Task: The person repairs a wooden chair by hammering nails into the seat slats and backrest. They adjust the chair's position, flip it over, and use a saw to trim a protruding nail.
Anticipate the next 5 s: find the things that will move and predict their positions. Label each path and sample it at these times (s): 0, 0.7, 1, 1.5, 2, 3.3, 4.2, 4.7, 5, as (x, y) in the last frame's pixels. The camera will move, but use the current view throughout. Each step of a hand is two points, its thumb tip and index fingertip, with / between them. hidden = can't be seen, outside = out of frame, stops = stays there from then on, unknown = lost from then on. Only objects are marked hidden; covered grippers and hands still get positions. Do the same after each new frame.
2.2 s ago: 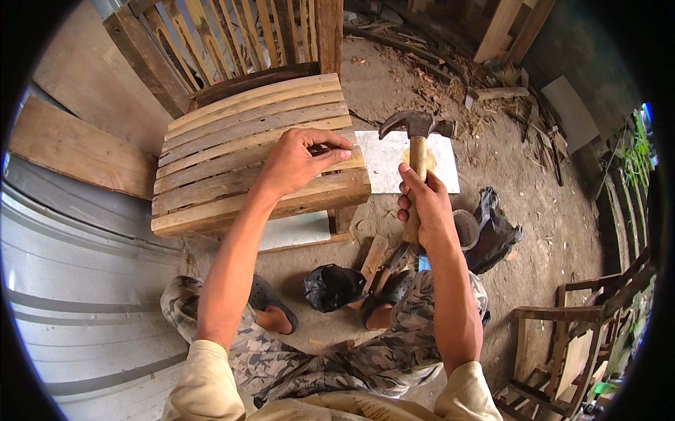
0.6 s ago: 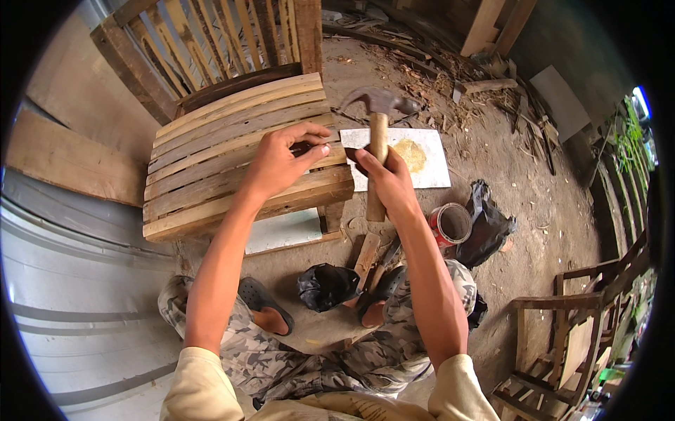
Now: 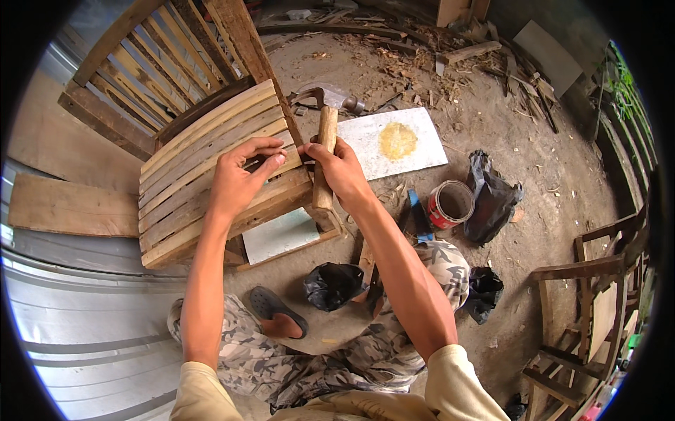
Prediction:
claw hammer with wooden handle: (328, 135) (360, 128) (360, 132) (355, 131) (334, 143) (312, 142) (308, 144) (323, 144) (323, 141)
left hand: (282, 157)/(281, 144) (295, 154)/(276, 143) (298, 153)/(277, 141) (299, 151)/(281, 140) (298, 153)/(283, 142) (298, 154)/(278, 145) (297, 154)/(275, 148) (292, 152)/(292, 141) (296, 157)/(293, 148)
right hand: (308, 144)/(307, 143) (344, 157)/(364, 162) (355, 163)/(368, 163) (353, 171)/(369, 138) (343, 177)/(349, 137) (331, 178)/(327, 133) (329, 186)/(324, 134) (340, 182)/(341, 135) (340, 182)/(345, 135)

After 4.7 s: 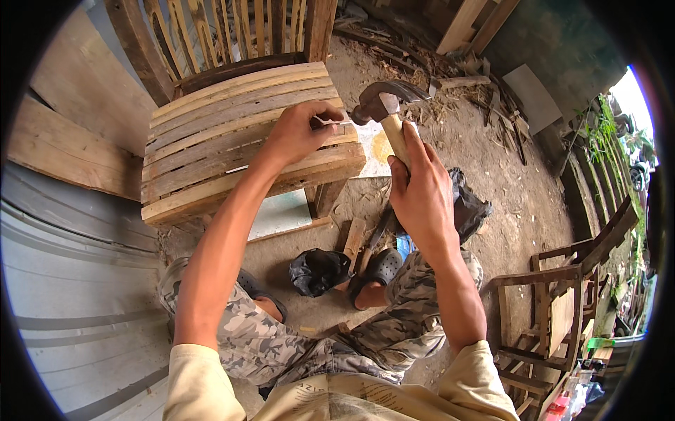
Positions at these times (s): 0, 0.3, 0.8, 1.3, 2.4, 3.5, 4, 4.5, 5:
claw hammer with wooden handle: (392, 127) (392, 125) (384, 120) (394, 102) (390, 127) (377, 132) (388, 131) (373, 132) (369, 137)
left hand: (339, 130)/(337, 121) (340, 135)/(334, 128) (347, 135)/(340, 128) (313, 113)/(312, 95) (310, 116)/(308, 97) (312, 116)/(308, 98) (313, 116)/(310, 98) (311, 116)/(308, 98) (308, 114)/(304, 95)
right hand: (400, 160)/(409, 125) (400, 160)/(410, 126) (393, 156)/(402, 119) (404, 140)/(415, 97) (397, 164)/(408, 121) (390, 167)/(389, 123) (390, 166)/(396, 123) (384, 170)/(384, 124) (380, 171)/(378, 126)

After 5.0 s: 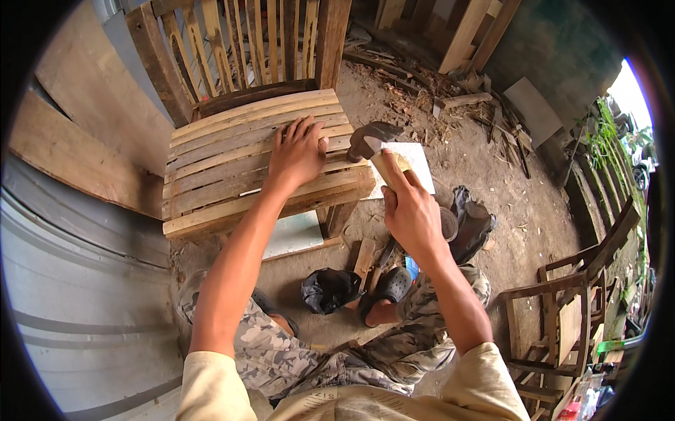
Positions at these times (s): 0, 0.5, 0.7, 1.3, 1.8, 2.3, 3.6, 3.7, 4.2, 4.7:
claw hammer with wooden handle: (381, 161) (400, 175) (402, 176) (412, 179) (412, 182) (394, 180) (402, 189) (404, 193) (400, 193) (394, 195)
left hand: (324, 139)/(319, 121) (279, 153)/(259, 134) (277, 153)/(259, 133) (312, 213)/(291, 156) (310, 212)/(290, 157) (341, 174)/(313, 134) (349, 119)/(329, 98) (349, 121)/(331, 98) (365, 137)/(342, 144) (374, 137)/(351, 143)
right hand: (391, 192)/(389, 151) (397, 197)/(408, 169) (396, 192)/(407, 170) (407, 190)/(417, 174) (406, 194)/(414, 179) (390, 175)/(386, 183) (396, 191)/(392, 196) (398, 196)/(395, 199) (395, 199)/(394, 196) (390, 200)/(390, 195)

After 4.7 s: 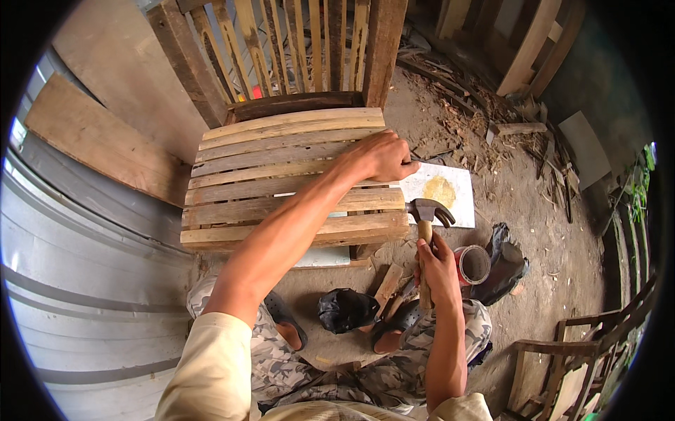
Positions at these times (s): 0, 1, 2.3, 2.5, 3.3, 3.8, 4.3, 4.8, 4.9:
claw hammer with wooden handle: (425, 233) (423, 228) (406, 160) (399, 146) (431, 193) (399, 283) hidden hidden hidden
wooden chair with slatted seat and backrest: (293, 172) (295, 173) (295, 180) (289, 168) (293, 173) (286, 143) (284, 154) (270, 178) (301, 172)
left hand: (414, 167)/(388, 171) (305, 107)/(287, 110) (325, 180)/(299, 140) (317, 170)/(290, 136) (320, 234)/(302, 171) (311, 175)/(282, 131) (317, 204)/(278, 166) (302, 225)/(279, 204) (283, 222)/(267, 207)
right hand: (419, 239)/(421, 232) (420, 234)/(421, 228) (396, 171)/(414, 173) (390, 156)/(409, 161) (420, 190)/(421, 202) (402, 278)/(405, 284) (428, 289)/(430, 296) (430, 266)/(437, 266) (430, 243)/(434, 246)

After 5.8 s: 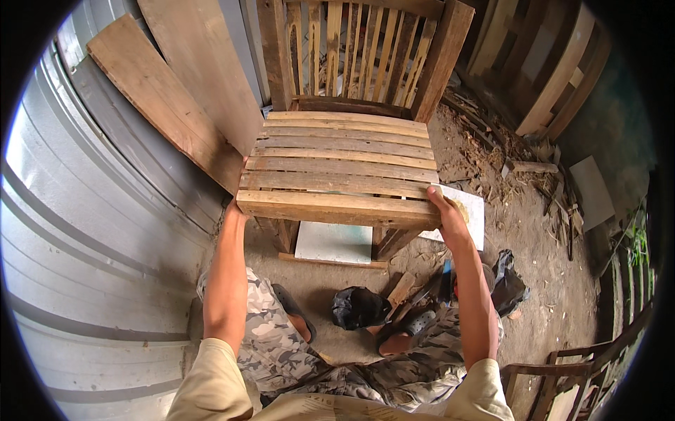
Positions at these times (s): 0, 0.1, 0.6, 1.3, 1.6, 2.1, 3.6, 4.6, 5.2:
wooden chair with slatted seat and backrest: (343, 160) (343, 161) (389, 149) (424, 156) (426, 155) (404, 162) (372, 205) (361, 228) (361, 225)
left hand: (244, 158)/(272, 156) (246, 156)/(274, 153) (309, 131)/(329, 143) (322, 180)/(326, 182) (334, 186)/(340, 195) (319, 168)/(310, 176) (361, 183)/(322, 196) (186, 246)/(170, 251) (176, 248)/(198, 235)
right hand: (432, 186)/(427, 194) (437, 187)/(431, 194) (453, 202)/(476, 180) (443, 224)/(463, 186) (447, 219)/(467, 189) (437, 216)/(461, 187) (402, 249)/(428, 239) (448, 183)/(431, 196) (430, 183)/(426, 184)

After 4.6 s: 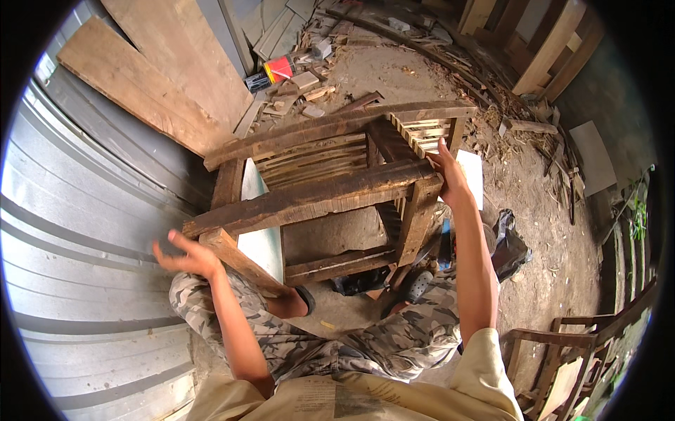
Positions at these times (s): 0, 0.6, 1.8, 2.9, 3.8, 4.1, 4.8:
wooden chair with slatted seat and backrest: (353, 189) (351, 186) (354, 187) (358, 199) (350, 195) (367, 171) (357, 180)
left hand: (174, 226)/(160, 233) (168, 230)/(188, 213) (168, 185)/(181, 180) (224, 188)/(216, 182) (246, 132)/(258, 138) (232, 99)/(251, 97) (228, 175)/(253, 163)
right hand: (441, 138)/(425, 153) (421, 139)/(419, 141) (405, 182)/(410, 161) (417, 193)/(417, 194) (469, 148)/(451, 148) (517, 154)/(494, 137) (493, 210)/(475, 180)

